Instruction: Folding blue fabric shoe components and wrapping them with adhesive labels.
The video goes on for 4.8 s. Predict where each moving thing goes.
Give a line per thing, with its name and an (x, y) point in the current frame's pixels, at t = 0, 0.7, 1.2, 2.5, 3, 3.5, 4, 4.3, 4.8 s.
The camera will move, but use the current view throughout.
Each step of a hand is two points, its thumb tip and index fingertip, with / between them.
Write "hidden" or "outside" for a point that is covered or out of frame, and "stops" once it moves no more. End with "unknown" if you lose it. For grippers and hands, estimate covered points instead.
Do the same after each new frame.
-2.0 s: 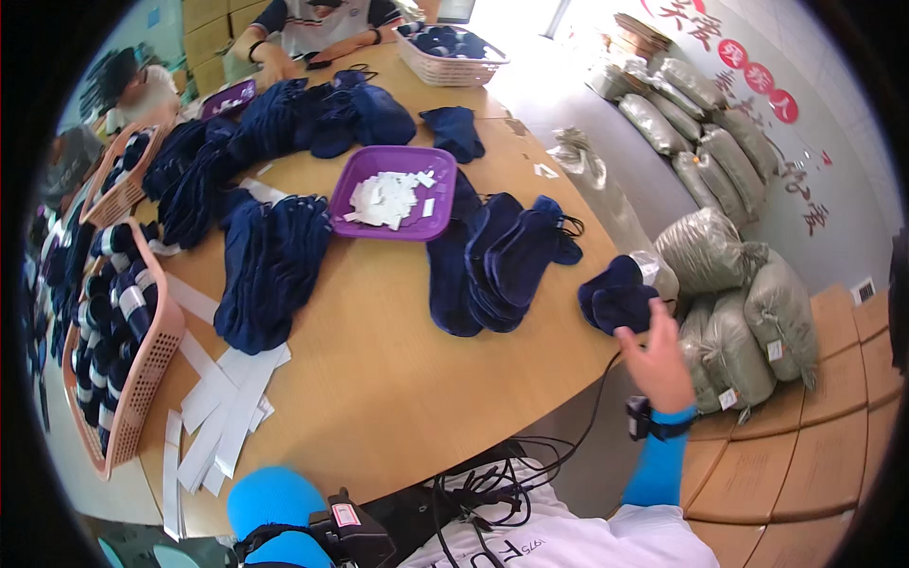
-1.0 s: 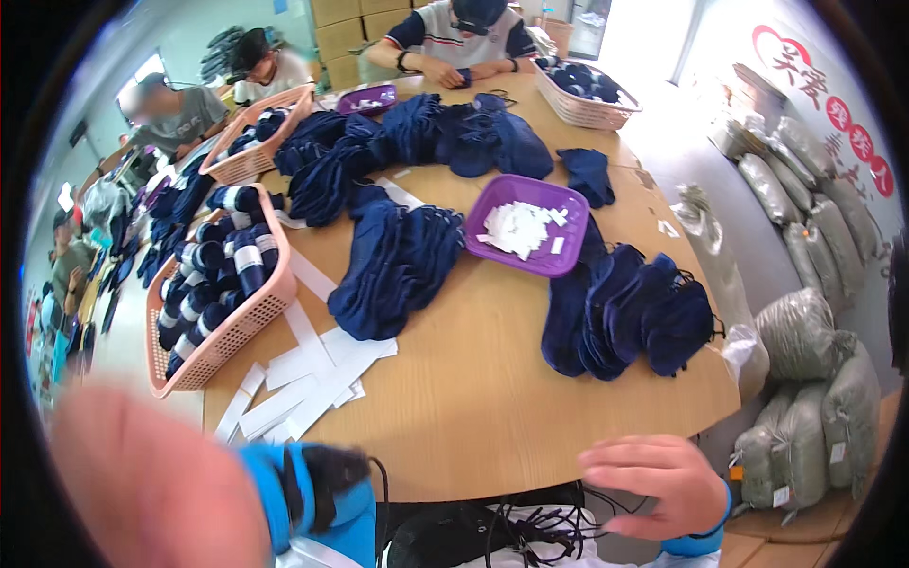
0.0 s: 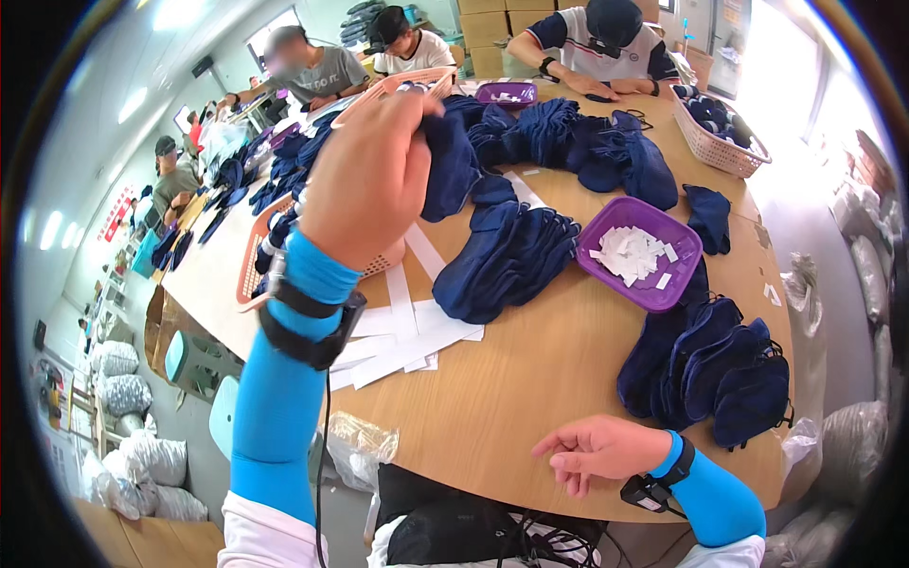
navy blue socks: (443, 163) (501, 422) (510, 426) (521, 427) (535, 428) (523, 425) (539, 429) (513, 356) (537, 448)
left hand: (408, 138)/(426, 119) (471, 441)/(483, 406) (491, 414)/(491, 376) (477, 423)/(476, 389) (513, 444)/(506, 383) (522, 433)/(493, 369) (492, 428)/(445, 359) (470, 436)/(430, 368) (467, 443)/(439, 375)
right hand: (550, 462)/(532, 459) (551, 472)/(548, 445) (541, 502)/(535, 482) (599, 482)/(579, 480) (596, 503)/(576, 483) (601, 462)/(568, 458) (517, 379)/(513, 357) (563, 329)/(543, 293) (576, 513)/(557, 497)

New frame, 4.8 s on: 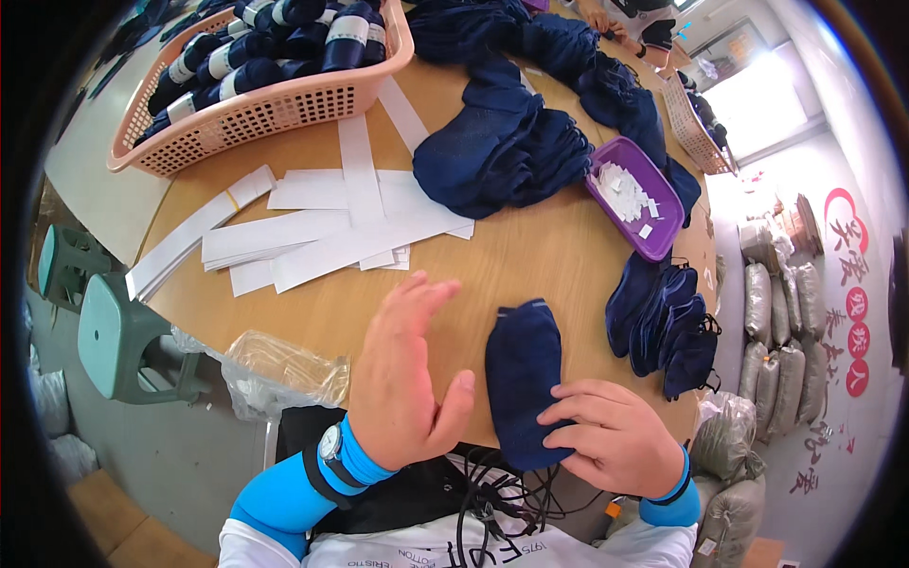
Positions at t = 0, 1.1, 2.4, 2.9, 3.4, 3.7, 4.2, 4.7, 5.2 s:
navy blue socks: (524, 381) (528, 318) (507, 334) (515, 328) (520, 345) (525, 347) (517, 346) (508, 348) (515, 339)
left hand: (454, 377)/(437, 282) (522, 418)/(555, 363) (489, 373)/(506, 305) (493, 368)/(510, 306) (484, 378)/(513, 318) (488, 378)/(517, 322) (487, 378)/(514, 327) (490, 387)/(511, 336) (525, 407)/(550, 366)
right hand: (569, 453)/(559, 439) (534, 422)/(533, 393) (610, 399)/(602, 390) (644, 406)/(640, 396) (643, 415)/(642, 402) (634, 473)/(619, 449) (710, 434)/(710, 414) (673, 342)/(680, 348) (702, 336)/(706, 338)

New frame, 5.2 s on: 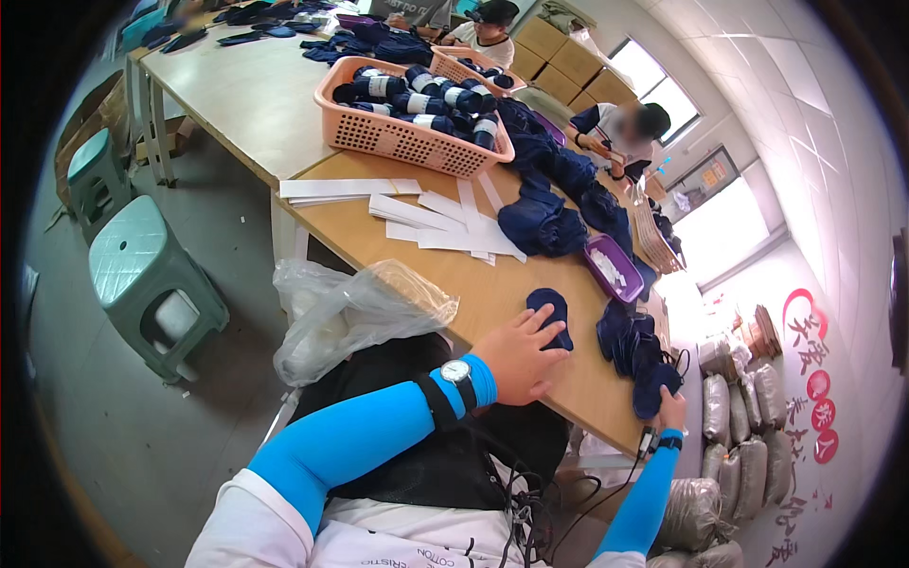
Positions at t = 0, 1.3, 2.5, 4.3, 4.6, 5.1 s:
navy blue socks: (551, 315) (619, 340) (619, 340) (531, 340) (533, 354) (545, 312)
navy satin eye mask: (655, 389) (572, 411) (583, 371) (560, 378) (549, 340) (551, 334)
left hand: (547, 383)/(565, 350) (584, 386)/(613, 378) (575, 400)/(594, 377) (487, 375)/(504, 358) (480, 367)/(508, 362) (534, 307)/(535, 302)
right hand: (663, 385)/(666, 391) (667, 418)/(616, 371) (597, 399)/(581, 350) (568, 404)/(586, 374) (552, 378)/(562, 356) (548, 397)/(556, 380)

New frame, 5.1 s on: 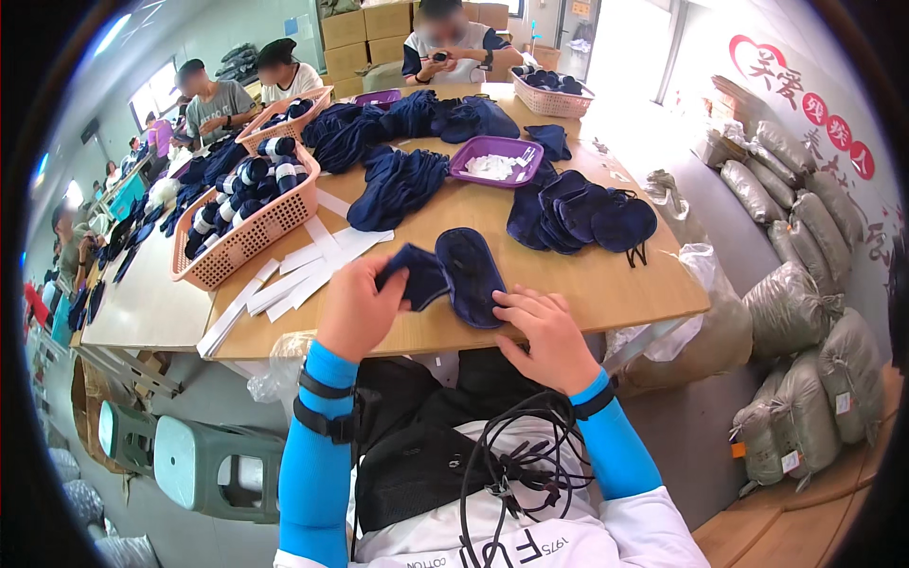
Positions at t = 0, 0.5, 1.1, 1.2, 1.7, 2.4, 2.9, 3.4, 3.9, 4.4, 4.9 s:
navy blue socks: (415, 275) (483, 277) (478, 294) (476, 298) (468, 299) (463, 306) hidden hidden hidden hidden hidden
navy satin eye mask: (472, 275) (474, 260) (470, 275) (465, 280) (454, 285) (454, 293) (452, 291) (448, 280) (457, 280) hidden hidden
left hand: (411, 276)/(417, 269) (478, 309)/(487, 279) (475, 347)/(495, 307) (472, 349)/(493, 314) (470, 318)/(472, 310) (477, 348)/(474, 324) (473, 309)/(461, 313) (461, 310)/(458, 298) (464, 296)/(457, 291) (459, 265)/(453, 276) (450, 255)/(444, 269)
right hand: (508, 337)/(505, 315) (515, 335)/(505, 315) (508, 346)/(509, 316) (504, 350)/(503, 323) (488, 317)/(493, 314) (481, 309)/(489, 307) (479, 303)/(488, 303) (465, 272)/(479, 284) (475, 268)/(480, 275) (461, 256)/(469, 268) (454, 253)/(460, 263)

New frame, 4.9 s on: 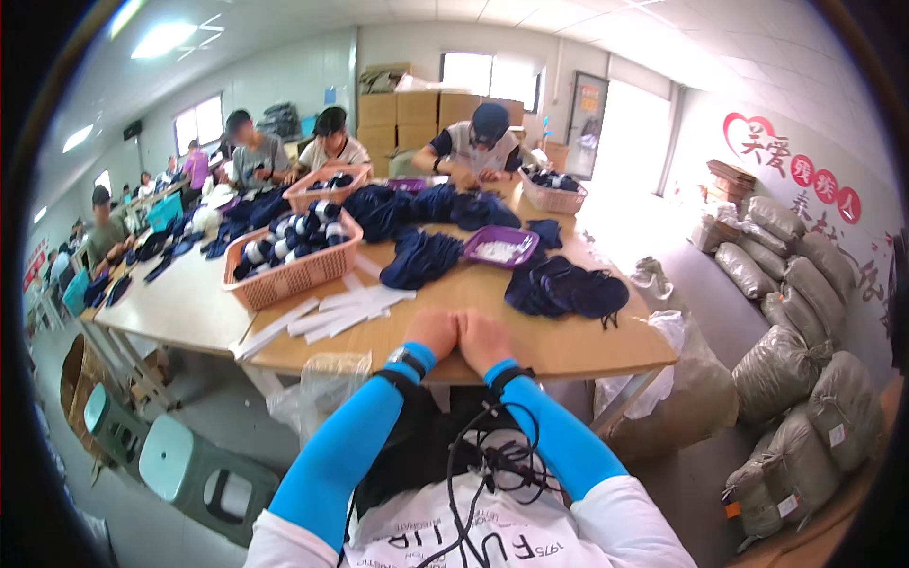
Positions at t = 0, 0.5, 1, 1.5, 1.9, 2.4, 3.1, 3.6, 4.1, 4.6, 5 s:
navy blue socks: hidden hidden hidden hidden (454, 433) (443, 493) (436, 510) (453, 458) (456, 449) (458, 412) (472, 389)
navy satin eye mask: hidden hidden hidden (448, 355) (438, 430) (436, 472) (430, 484) (439, 454) (439, 450) (441, 420) (450, 403)
left hand: (453, 317)/(447, 329) (455, 351)/(449, 326) (462, 356)/(455, 336) (448, 381)/(440, 335) (452, 442)/(432, 395) (456, 463)/(436, 420) (450, 469)/(431, 430) (458, 471)/(445, 423) (463, 474)/(441, 427) (467, 462)/(468, 389) (459, 450)/(477, 382)
right hand: (457, 313)/(460, 324) (456, 314)/(461, 327) (467, 314)/(471, 324) (462, 372)/(462, 335) (470, 442)/(469, 408) (481, 460)/(480, 426) (464, 473)/(458, 442) (456, 470)/(471, 438) (477, 444)/(482, 430) (442, 443)/(444, 422) (439, 430)/(440, 397)

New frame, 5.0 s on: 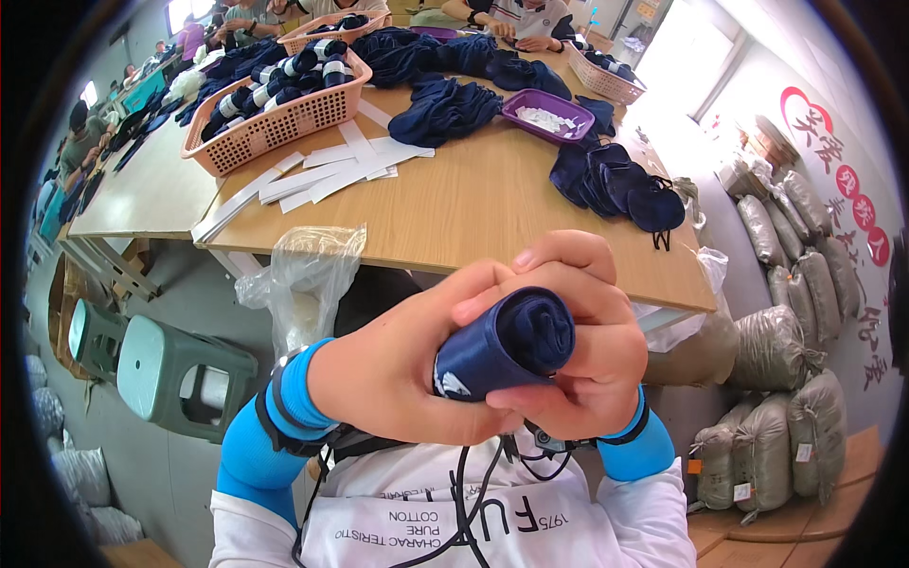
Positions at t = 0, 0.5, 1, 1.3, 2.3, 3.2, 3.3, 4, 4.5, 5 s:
navy blue socks: (538, 331) (547, 347) (532, 305) (562, 270) hidden hidden hidden hidden hidden hidden
navy satin eye mask: (500, 348) (498, 353) (492, 327) (511, 294) (503, 308) (550, 249) (573, 233) (581, 223) (580, 225) (573, 226)
white paper label strip: (368, 169) (368, 169) (368, 169) (368, 169) (368, 169) (368, 169) (368, 169) (411, 206) (455, 231) (464, 227)
left hand: (503, 423)/(542, 317) (498, 417)/(515, 352) (506, 403)/(527, 333) (516, 366)/(515, 292) (512, 369)/(521, 276) (449, 307)/(443, 237) (409, 263)/(390, 210) (381, 248)/(374, 212) (471, 282)/(486, 261) (457, 272)/(473, 270)
right hand: (478, 390)/(489, 343) (479, 399)/(489, 344) (477, 393)/(470, 323) (484, 357)/(513, 322) (507, 358)/(513, 249) (548, 266)/(535, 222) (574, 241)/(565, 211) (595, 226)/(577, 215) (592, 226)/(573, 214) (586, 227)/(569, 212)

